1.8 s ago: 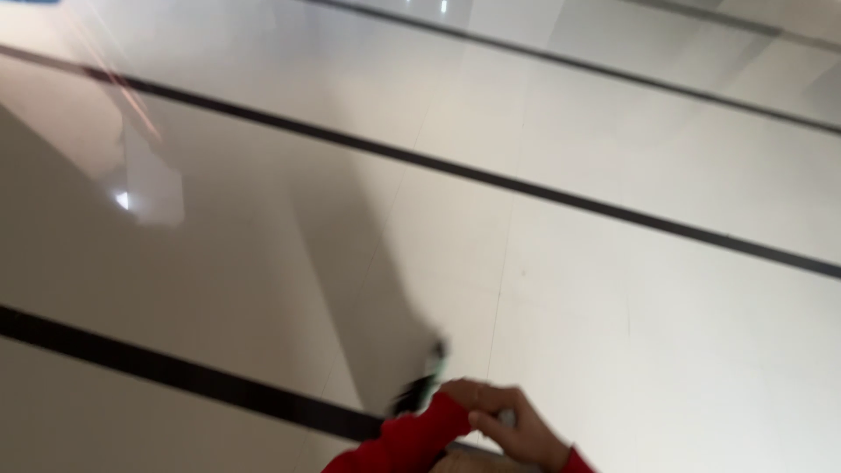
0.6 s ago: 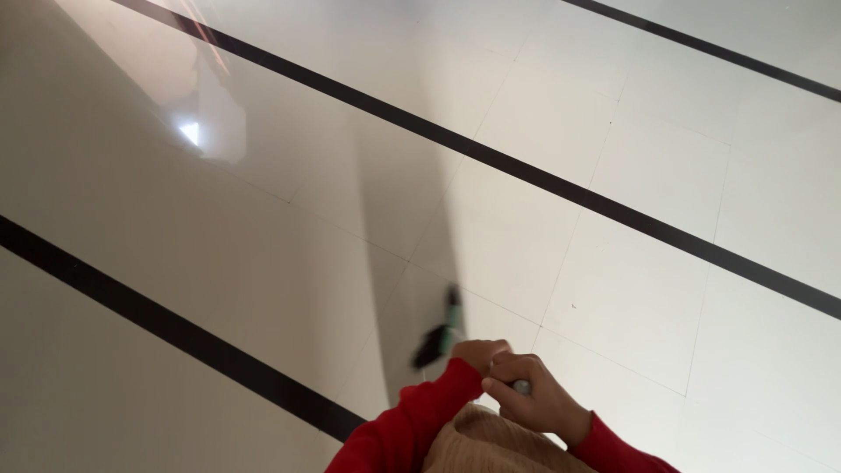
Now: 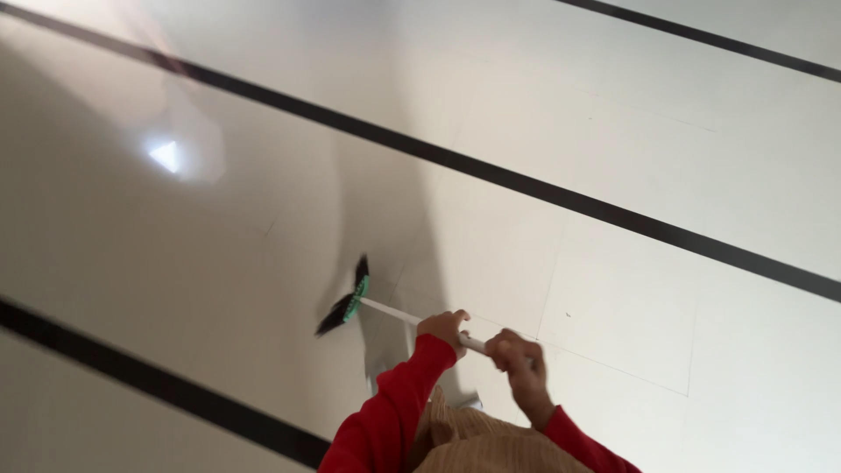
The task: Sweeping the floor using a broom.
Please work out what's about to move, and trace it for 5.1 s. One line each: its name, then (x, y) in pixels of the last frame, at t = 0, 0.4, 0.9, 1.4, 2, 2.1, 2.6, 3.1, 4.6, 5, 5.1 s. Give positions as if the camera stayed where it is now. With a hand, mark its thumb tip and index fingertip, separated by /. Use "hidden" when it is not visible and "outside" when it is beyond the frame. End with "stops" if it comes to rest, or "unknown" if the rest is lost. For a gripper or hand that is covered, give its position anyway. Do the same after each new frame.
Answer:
broom with white handle and green head: (394, 313) (522, 330) (451, 337) (452, 338) (474, 290) (450, 302) (542, 333) (431, 277) (568, 287) (582, 254) (563, 239)
left hand: (471, 334)/(469, 328) (532, 362)/(533, 358) (540, 392)/(546, 383) (479, 379)/(481, 371) (527, 346)/(524, 342) (502, 356)/(502, 341) (534, 369)/(536, 370) (490, 325)/(487, 306) (555, 342)/(550, 342) (598, 325)/(594, 321) (578, 324)/(581, 319)
right hand: (504, 349)/(507, 375) (482, 371)/(493, 385) outside (482, 388)/(494, 412) (573, 393)/(582, 418) (529, 385)/(524, 398) (478, 363)/(494, 380) (509, 331)/(501, 337) (567, 300)/(584, 325) (618, 320)/(634, 350) (640, 289)/(639, 305)

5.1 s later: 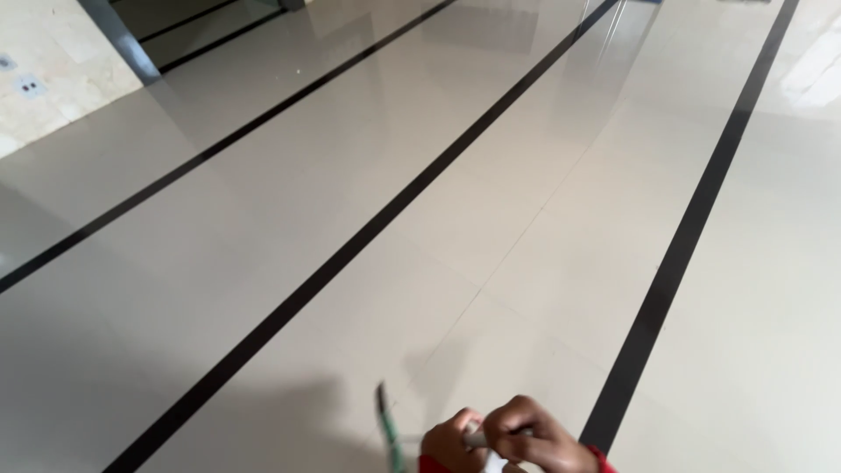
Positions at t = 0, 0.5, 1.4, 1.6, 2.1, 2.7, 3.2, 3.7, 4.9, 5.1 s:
broom with white handle and green head: (398, 440) (441, 386) outside outside outside outside outside outside outside outside
left hand: (485, 442)/(478, 427) (485, 421)/(481, 413) outside outside outside outside outside outside outside outside
right hand: (501, 457)/(513, 456) (472, 437)/(497, 449) outside outside outside outside outside outside outside outside

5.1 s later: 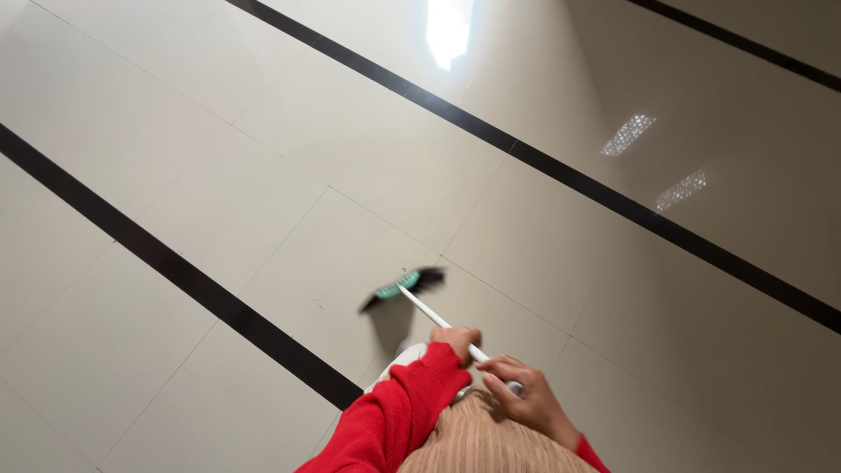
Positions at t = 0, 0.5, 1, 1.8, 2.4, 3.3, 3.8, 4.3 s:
broom with white handle and green head: (431, 314) (511, 323) (436, 291) (462, 303) (483, 272) (463, 222) (537, 210) (459, 195)
left hand: (474, 350)/(476, 345) (573, 370)/(577, 355) (493, 340)/(497, 332) (514, 333)/(517, 322) (553, 306)/(554, 297) (532, 241)/(528, 235) (553, 249)/(559, 236) (516, 226)/(515, 219)
right hand: (486, 378)/(478, 374) (581, 370)/(578, 374) (531, 355)/(523, 355) (515, 321)/(518, 327) (626, 281)/(616, 291) (579, 230)/(571, 240) (544, 215)/(541, 215) (562, 201)/(551, 208)

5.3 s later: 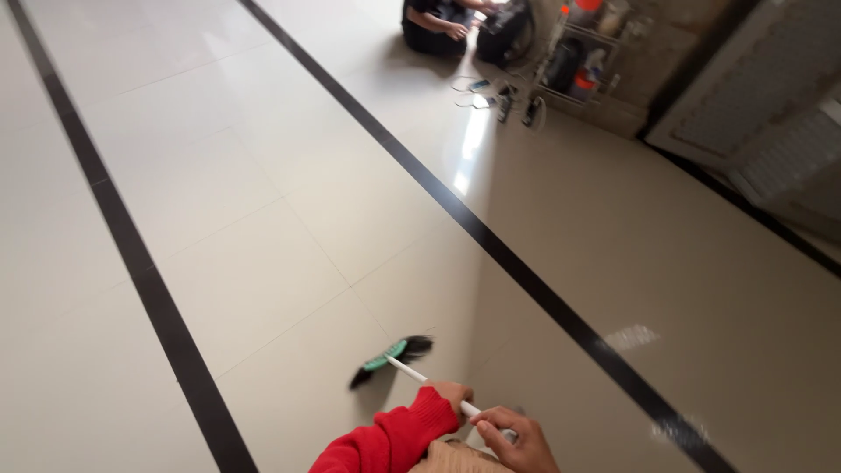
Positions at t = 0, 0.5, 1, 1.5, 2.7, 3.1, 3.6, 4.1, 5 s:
broom with white handle and green head: (415, 374) (502, 297) (466, 252) (372, 249) outside outside outside outside outside
left hand: (464, 414)/(465, 406) (577, 324)/(579, 319) (510, 277)/(510, 271) (434, 232)/(433, 226) outside outside outside outside outside
right hand: (482, 423)/(478, 421) (626, 303)/(625, 307) (517, 263)/(522, 274) (461, 174)/(473, 186) outside outside outside outside outside

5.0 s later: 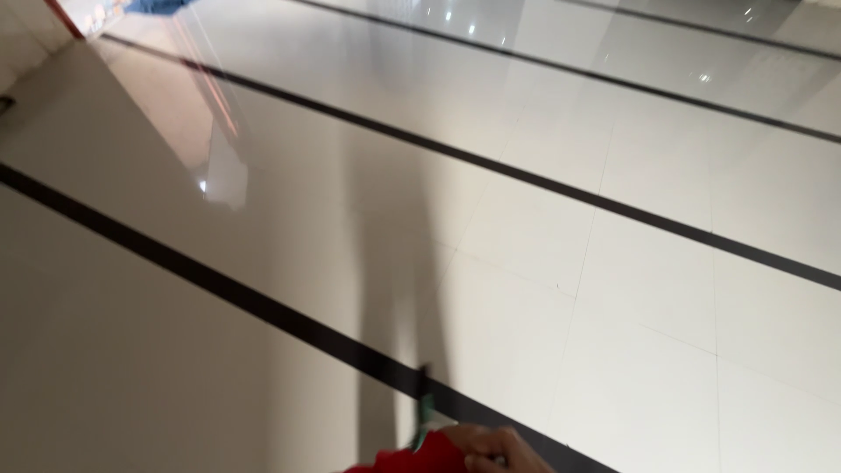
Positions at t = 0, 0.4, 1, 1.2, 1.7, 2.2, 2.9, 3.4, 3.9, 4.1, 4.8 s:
broom with white handle and green head: (427, 411) (479, 378) (411, 407) (449, 385) (447, 382) (426, 378) (434, 366) (489, 380) (423, 354) (383, 379) (463, 356)
left hand: outside (530, 427)/(530, 417) (474, 434)/(472, 423) (495, 444)/(481, 440) (511, 440)/(516, 429) (486, 421)/(486, 407) (504, 413)/(503, 403) (500, 425)/(493, 424) (486, 404)/(487, 394) (441, 423)/(435, 412) (511, 415)/(503, 408)
right hand: (469, 449)/(471, 441) (510, 440)/(505, 429) (467, 430)/(487, 451) (449, 438)/(455, 456) (543, 464)/(556, 468) (477, 419)/(492, 443) (525, 423)/(536, 449) (460, 405)/(457, 417) (504, 414)/(517, 417) (445, 413)/(455, 430) (499, 402)/(497, 395)

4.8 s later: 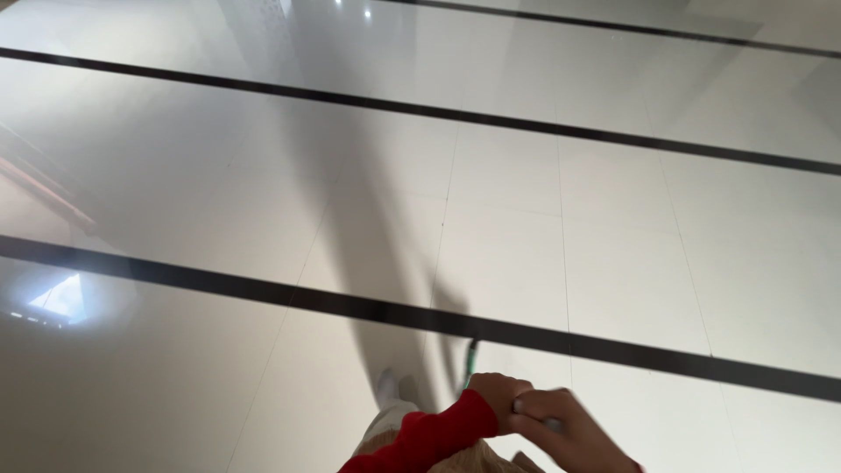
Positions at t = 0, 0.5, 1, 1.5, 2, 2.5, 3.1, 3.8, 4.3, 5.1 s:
broom with white handle and green head: (468, 374) (418, 337) (535, 349) (429, 344) (512, 366) (545, 316) (575, 343) (617, 351) (669, 437) outside
left hand: (527, 421)/(518, 415) (470, 377)/(471, 363) (473, 376)/(484, 391) (497, 381)/(496, 368) (533, 423)/(534, 419) (615, 393)/(629, 379) (587, 418)/(584, 409) (576, 413)/(576, 407) (580, 396)/(583, 395) outside
right hand: (518, 419)/(513, 411) (476, 382)/(490, 402) (476, 382)/(495, 395) (517, 387)/(527, 405) (497, 403)/(516, 417) (680, 393)/(674, 391) (606, 370)/(602, 387) (664, 368)/(664, 385) (698, 388)/(698, 402) (714, 418)/(703, 429)

